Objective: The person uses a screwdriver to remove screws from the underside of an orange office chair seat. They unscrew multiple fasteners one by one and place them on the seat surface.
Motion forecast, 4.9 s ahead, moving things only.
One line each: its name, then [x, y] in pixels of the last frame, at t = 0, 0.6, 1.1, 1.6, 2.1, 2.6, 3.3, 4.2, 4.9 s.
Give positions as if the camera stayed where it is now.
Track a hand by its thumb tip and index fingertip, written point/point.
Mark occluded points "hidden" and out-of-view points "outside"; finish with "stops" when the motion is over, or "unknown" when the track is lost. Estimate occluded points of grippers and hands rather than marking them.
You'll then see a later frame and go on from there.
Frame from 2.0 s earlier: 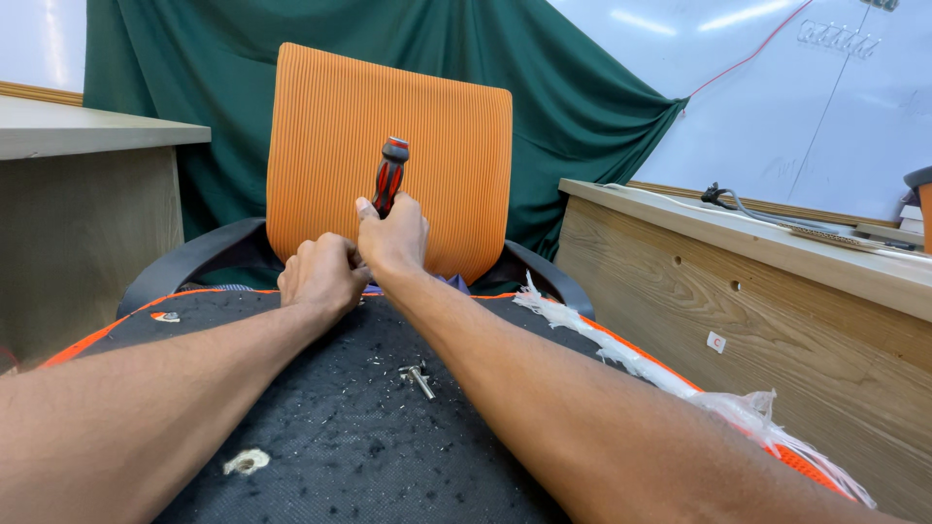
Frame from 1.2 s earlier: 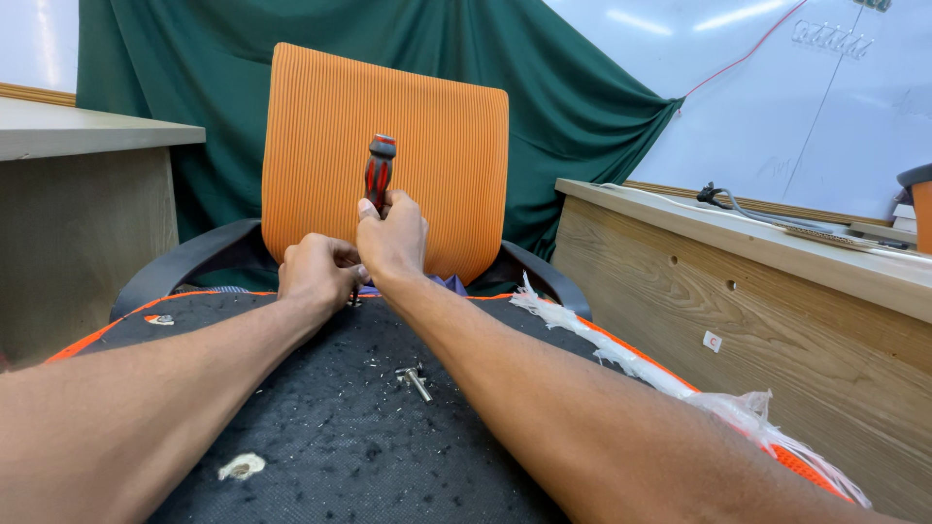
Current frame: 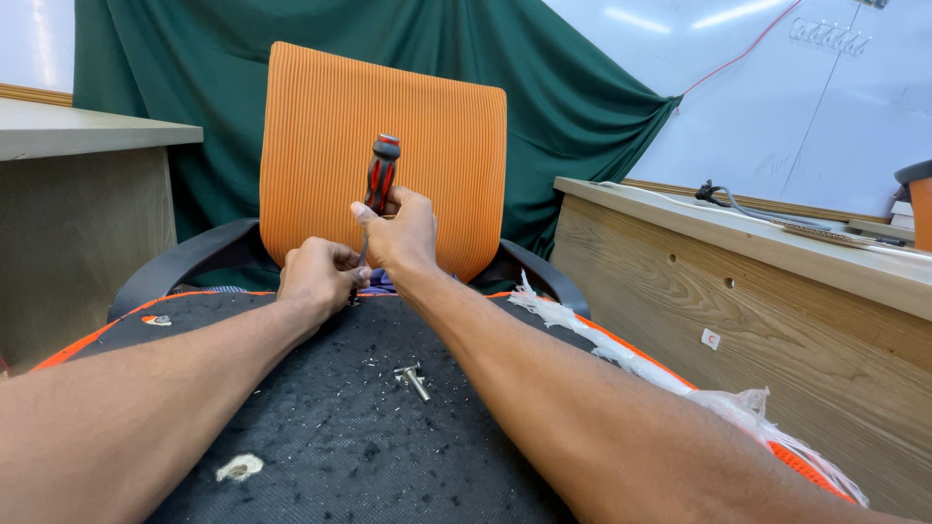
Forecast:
right hand: [353, 206]/[370, 206] [363, 205]/[369, 203] [372, 205]/[376, 204] [378, 198]/[384, 209] [381, 181]/[389, 194] [377, 179]/[381, 187] [384, 188]/[393, 194] [370, 177]/[383, 185] [377, 178]/[386, 187]

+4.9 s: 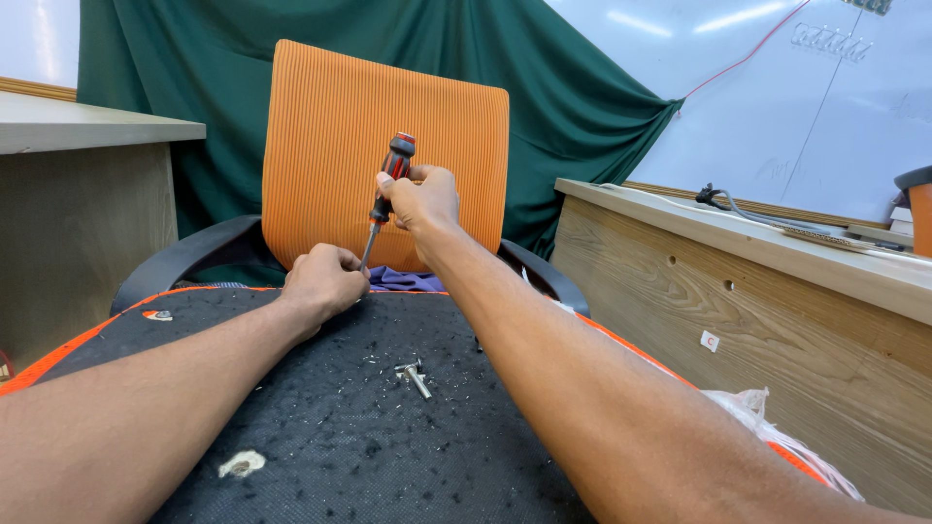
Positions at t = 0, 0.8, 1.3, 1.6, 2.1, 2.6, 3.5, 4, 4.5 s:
left hand: [363, 280]/[363, 277] [362, 281]/[364, 277] [345, 289]/[363, 279] [348, 291]/[362, 280] [355, 289]/[362, 281] [356, 289]/[363, 281] [352, 290]/[364, 280] [354, 292]/[360, 274] [329, 289]/[348, 261]
right hand: [381, 176]/[390, 185] [384, 171]/[395, 191] [380, 177]/[397, 180] [377, 178]/[383, 171] [379, 185]/[383, 187] [381, 182]/[389, 190] [400, 188]/[408, 198] [392, 185]/[403, 186] [382, 183]/[397, 182]

